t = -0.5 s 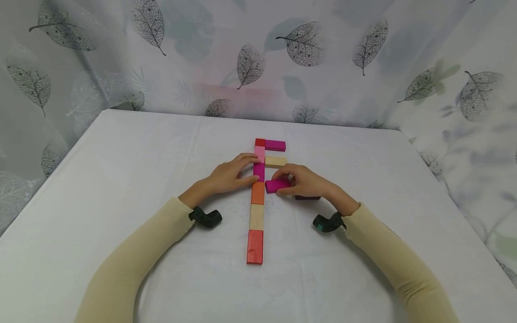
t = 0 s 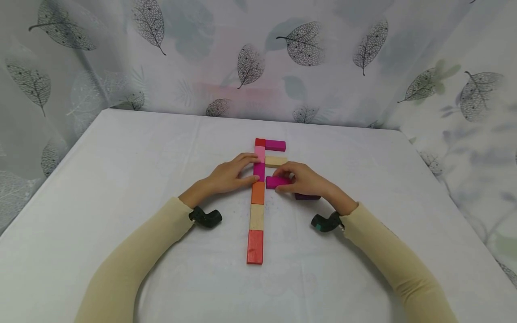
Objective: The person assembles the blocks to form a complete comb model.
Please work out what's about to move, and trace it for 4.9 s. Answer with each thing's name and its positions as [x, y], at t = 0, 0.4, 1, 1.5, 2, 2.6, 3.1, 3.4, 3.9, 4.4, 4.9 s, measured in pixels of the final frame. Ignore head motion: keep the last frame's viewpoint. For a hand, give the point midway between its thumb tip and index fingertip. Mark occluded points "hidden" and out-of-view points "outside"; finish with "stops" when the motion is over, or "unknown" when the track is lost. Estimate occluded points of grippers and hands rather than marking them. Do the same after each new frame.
right hand: [278, 183] [277, 182] [276, 182] [276, 182] [278, 182] [283, 181] [291, 182] [294, 183] [299, 187] [302, 195] [305, 194]

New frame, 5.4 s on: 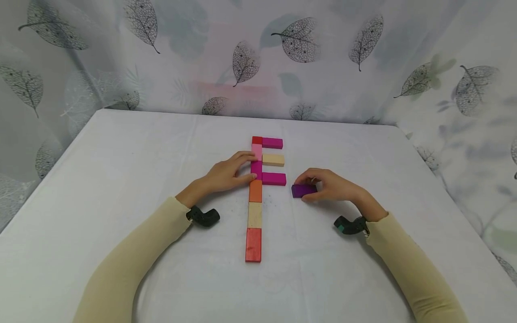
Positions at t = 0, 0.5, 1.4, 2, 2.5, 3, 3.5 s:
dark purple wooden block: [304, 190] [301, 192] [296, 197] [289, 198] [286, 198] [280, 199] [275, 201]
right hand: [302, 192] [299, 194] [293, 199] [287, 201] [283, 201] [276, 202] [273, 204]

